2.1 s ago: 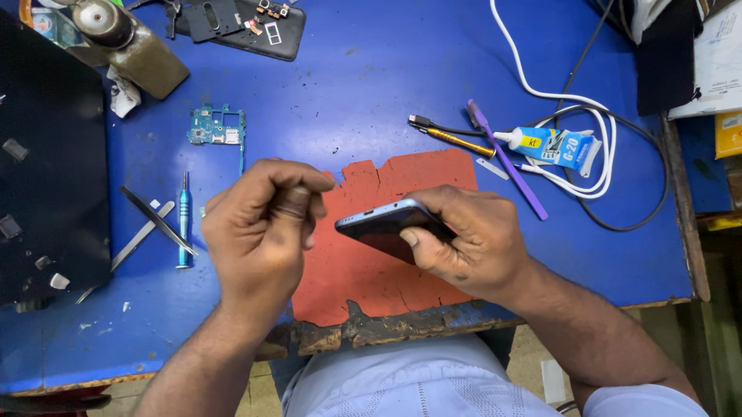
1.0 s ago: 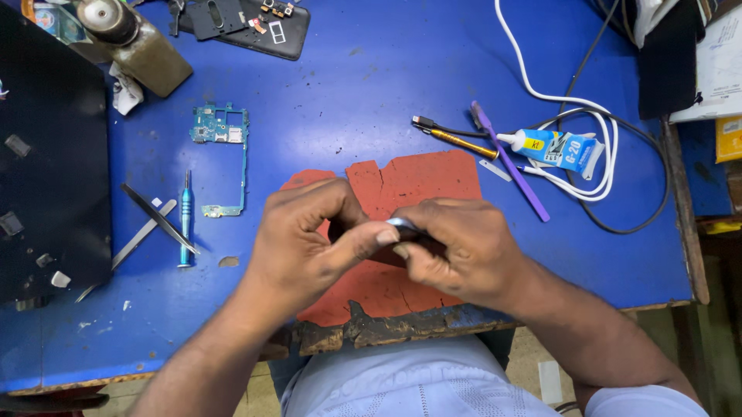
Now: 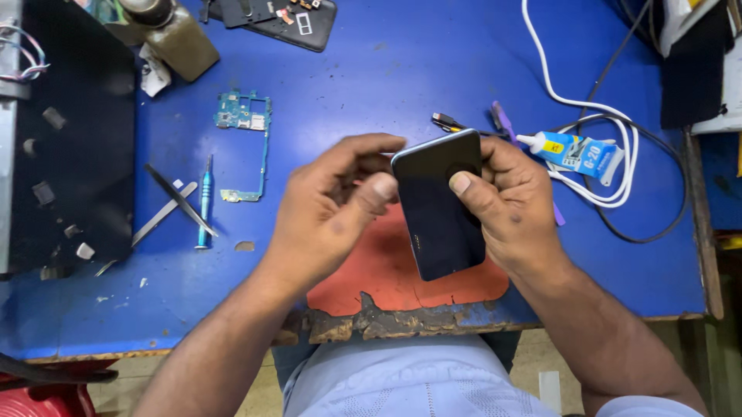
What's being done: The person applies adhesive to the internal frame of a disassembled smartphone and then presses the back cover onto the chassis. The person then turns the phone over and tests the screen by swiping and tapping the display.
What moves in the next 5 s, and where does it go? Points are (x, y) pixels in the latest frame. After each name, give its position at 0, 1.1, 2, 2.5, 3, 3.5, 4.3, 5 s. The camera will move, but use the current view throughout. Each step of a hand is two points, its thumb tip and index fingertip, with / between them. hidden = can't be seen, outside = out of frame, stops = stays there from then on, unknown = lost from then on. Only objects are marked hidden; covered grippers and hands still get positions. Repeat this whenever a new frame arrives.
light blue smartphone: (441, 204) (445, 204) (416, 225) (444, 148) (407, 179) (386, 185) (386, 167) (385, 172)
left hand: (386, 178)/(397, 150) (311, 148)/(332, 151) (383, 167)/(381, 198) (395, 198)/(387, 159) (375, 173)/(370, 144) (358, 166)/(353, 123) (322, 136)/(419, 141) (330, 133)/(419, 146)
right hand: (456, 177)/(451, 155) (464, 188)/(466, 169) (440, 215)/(439, 190) (483, 148)/(497, 100) (441, 209)/(453, 150) (425, 214)/(435, 141) (394, 216)/(425, 123) (440, 187)/(440, 134)

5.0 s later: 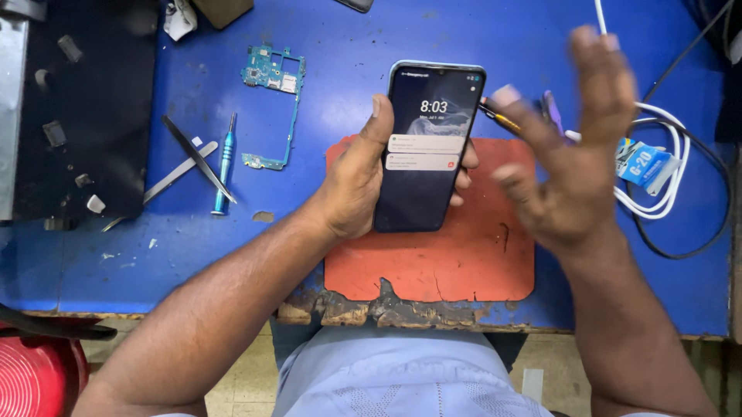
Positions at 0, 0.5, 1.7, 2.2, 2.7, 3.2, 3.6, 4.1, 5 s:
left hand: (375, 97)/(464, 125) (381, 92)/(472, 120) (383, 109)/(462, 131) (381, 104)/(459, 123) (390, 105)/(466, 128) (390, 107)/(465, 126) (382, 101)/(465, 119) stops
right hand: (483, 171)/(493, 114) (507, 133)/(502, 116) (501, 153)/(501, 144) (503, 162)/(490, 148) (505, 162)/(492, 147) (500, 166)/(489, 151) (477, 196)/(453, 178) (451, 212)/(426, 190) (475, 201)/(441, 177)

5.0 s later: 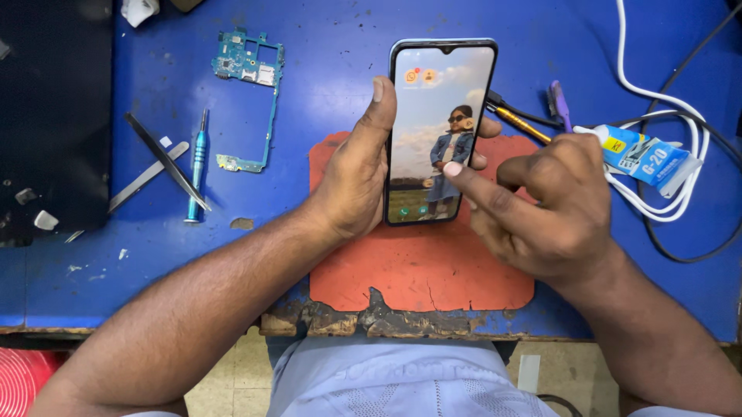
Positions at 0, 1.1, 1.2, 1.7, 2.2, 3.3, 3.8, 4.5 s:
light blue smartphone: (436, 131) (433, 129) (432, 126) (433, 128) (403, 108) (438, 130) (442, 137) (482, 187)
left hand: (372, 84)/(471, 92) (365, 74)/(474, 87) (363, 78)/(466, 87) (363, 72)/(474, 91) (318, 46)/(441, 53) (435, 101)/(410, 46) (430, 115)/(411, 56) (484, 178)/(476, 128)
right hand: (480, 194)/(442, 172) (471, 198)/(456, 170) (480, 199)/(452, 178) (495, 181)/(474, 151) (455, 197)/(487, 165) (457, 197)/(451, 172) (458, 201)/(453, 178) (527, 169)/(537, 146)

